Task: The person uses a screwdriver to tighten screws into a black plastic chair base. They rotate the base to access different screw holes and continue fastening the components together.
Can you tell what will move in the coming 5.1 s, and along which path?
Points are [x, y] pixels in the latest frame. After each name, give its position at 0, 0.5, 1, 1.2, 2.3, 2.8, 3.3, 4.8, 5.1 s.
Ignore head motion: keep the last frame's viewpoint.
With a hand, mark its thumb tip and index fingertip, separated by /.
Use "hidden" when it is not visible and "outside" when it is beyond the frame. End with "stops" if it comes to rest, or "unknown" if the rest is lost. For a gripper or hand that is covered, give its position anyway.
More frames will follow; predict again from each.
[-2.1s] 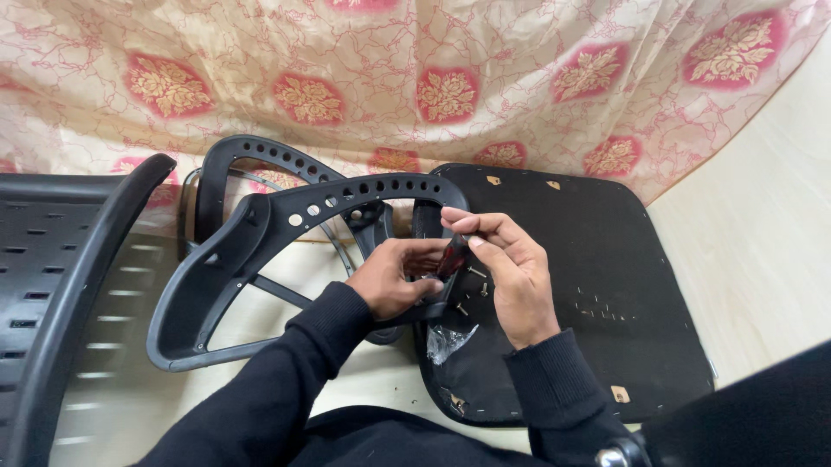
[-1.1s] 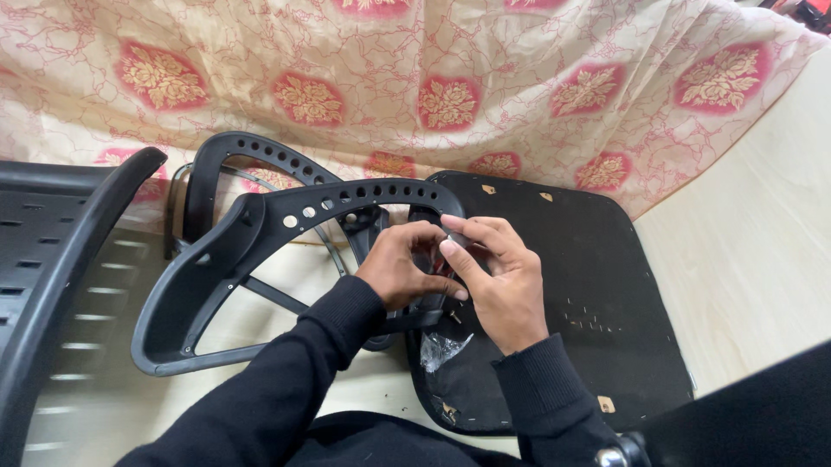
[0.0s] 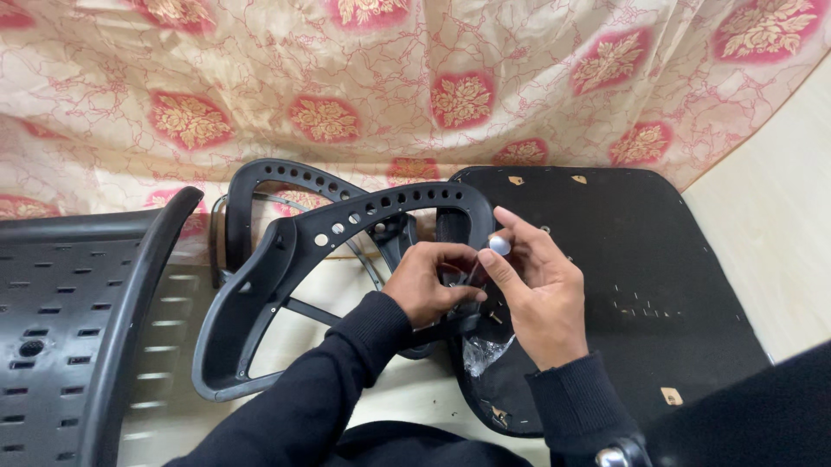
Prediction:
red and black screwdriver: [487, 259] [479, 273] [464, 264] [473, 269] [479, 264] [477, 270] [476, 268] [468, 272] [487, 265]
left hand: [480, 297]/[482, 271] [462, 302]/[467, 287] [466, 296]/[475, 265] [483, 299]/[473, 270] [482, 297]/[467, 277] [488, 300]/[465, 278] [483, 294]/[475, 278] [463, 306]/[446, 315] [463, 306]/[446, 315]
right hand: [484, 257]/[496, 212] [489, 252]/[487, 228] [478, 242]/[471, 215] [481, 239]/[474, 220] [474, 246]/[479, 229] [476, 245]/[482, 234] [486, 246]/[489, 238] [473, 249]/[478, 235] [507, 240]/[499, 224]

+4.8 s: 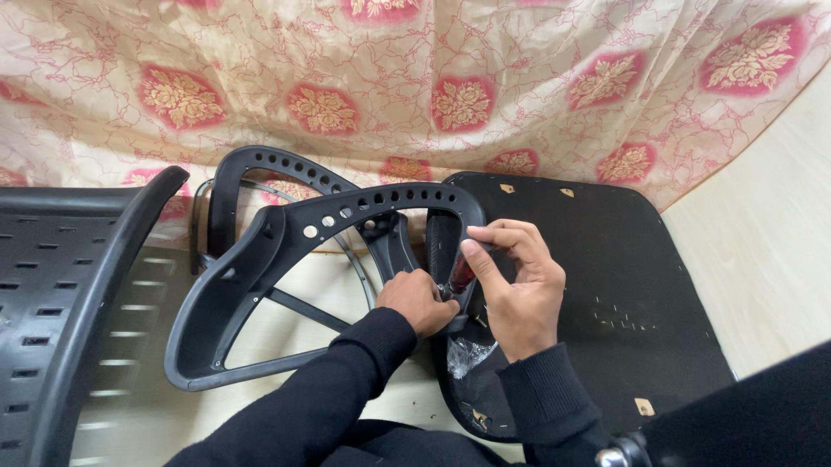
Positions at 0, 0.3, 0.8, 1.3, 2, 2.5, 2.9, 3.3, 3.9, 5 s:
red and black screwdriver: [462, 271] [480, 265] [479, 261] [476, 263] [470, 269] [480, 262] [473, 263] [472, 266] [474, 267] [469, 260]
left hand: [452, 307]/[434, 314] [452, 307]/[433, 315] [451, 307]/[436, 307] [460, 293]/[454, 288] [459, 299]/[449, 299] stops
right hand: [468, 248]/[473, 235] [501, 241]/[495, 225] [498, 241]/[504, 222] [487, 242]/[495, 226] [479, 252]/[485, 241] [495, 245]/[503, 235] [487, 252]/[490, 228] [484, 249]/[486, 234] [477, 251]/[490, 236] [479, 248]/[480, 230]

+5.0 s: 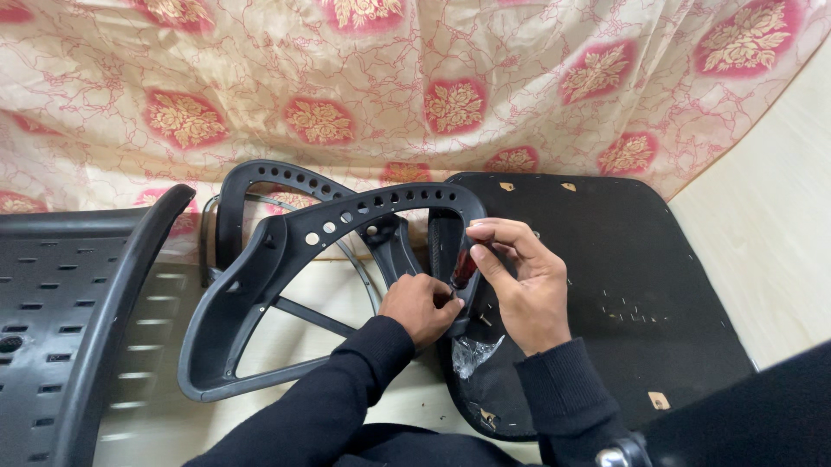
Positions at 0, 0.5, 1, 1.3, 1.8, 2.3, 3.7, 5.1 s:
red and black screwdriver: [465, 265] [465, 266] [449, 270] [449, 271] [453, 268] [452, 270] [476, 248] [461, 252]
black plastic chair frame with holes: [312, 250] [311, 253] [307, 257] [308, 253] [307, 253] [307, 255] [295, 254] [300, 255]
left hand: [460, 300]/[449, 301] [463, 302]/[448, 303] [476, 327]/[424, 337] [470, 331]/[406, 338] [468, 330]/[407, 353] [468, 333]/[409, 354] [434, 344]/[391, 366] [413, 339]/[413, 331]
right hand: [475, 252]/[474, 235] [466, 249]/[480, 237] [447, 257]/[446, 232] [462, 268]/[443, 249] [463, 259]/[459, 233] [464, 258]/[456, 232] [474, 253]/[486, 217] [461, 261]/[461, 222]

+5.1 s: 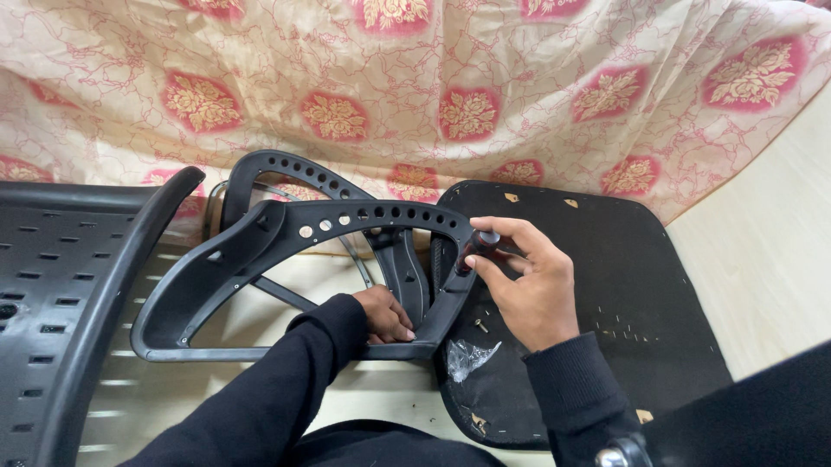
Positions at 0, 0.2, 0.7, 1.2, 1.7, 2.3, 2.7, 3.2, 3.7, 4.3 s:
left hand: [411, 336]/[410, 328] [410, 336]/[410, 328] [413, 322]/[409, 308] [442, 308]/[445, 280] [447, 297]/[442, 287] [441, 303]/[439, 287] stops
right hand: [471, 261]/[475, 223] [468, 257]/[474, 216] [467, 254]/[483, 223] [475, 255]/[487, 219] [467, 249]/[480, 228] [464, 250]/[469, 220] [455, 247]/[466, 215] [463, 255]/[467, 217] [454, 248]/[462, 215] [471, 250]/[476, 212]

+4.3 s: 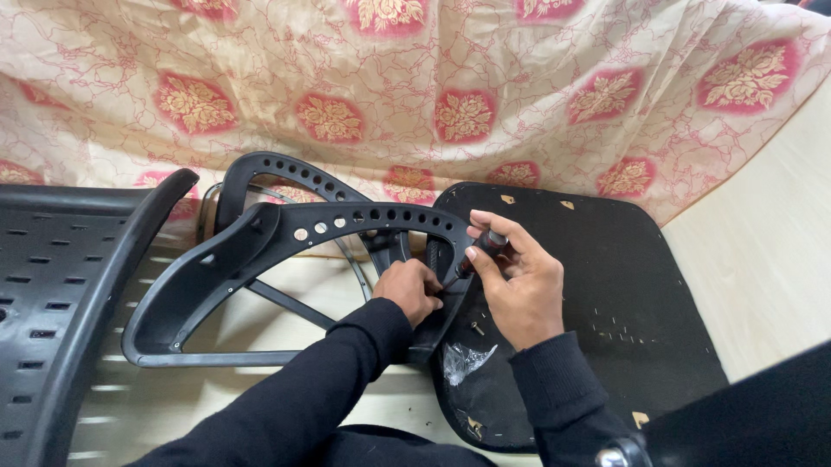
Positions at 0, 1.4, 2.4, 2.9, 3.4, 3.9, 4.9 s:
red and black screwdriver: [478, 253] [447, 259] [457, 247] [467, 244] stops
right hand: [469, 252]/[474, 214] [429, 262]/[446, 231] [447, 258]/[468, 235] [456, 250]/[478, 226] [447, 251]/[467, 232] [445, 252]/[467, 232] [444, 252]/[465, 212]

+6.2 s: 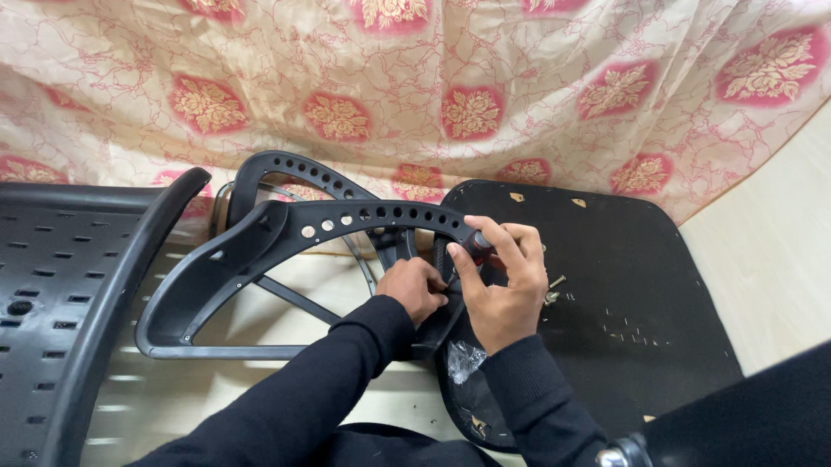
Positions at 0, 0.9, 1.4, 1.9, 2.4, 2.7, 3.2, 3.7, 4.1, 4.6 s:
left hand: [443, 300]/[441, 288] [447, 290]/[434, 284] [450, 292]/[437, 289] [455, 282]/[433, 285] [463, 285]/[434, 288] [460, 311]/[437, 273] stops
right hand: [451, 249]/[470, 219] [454, 255]/[475, 226] [452, 249]/[486, 232] [455, 248]/[478, 229] [460, 246]/[468, 218] [451, 254]/[451, 225] [441, 251]/[460, 231] [452, 251]/[449, 224] [446, 246]/[453, 223] [464, 238]/[460, 215]

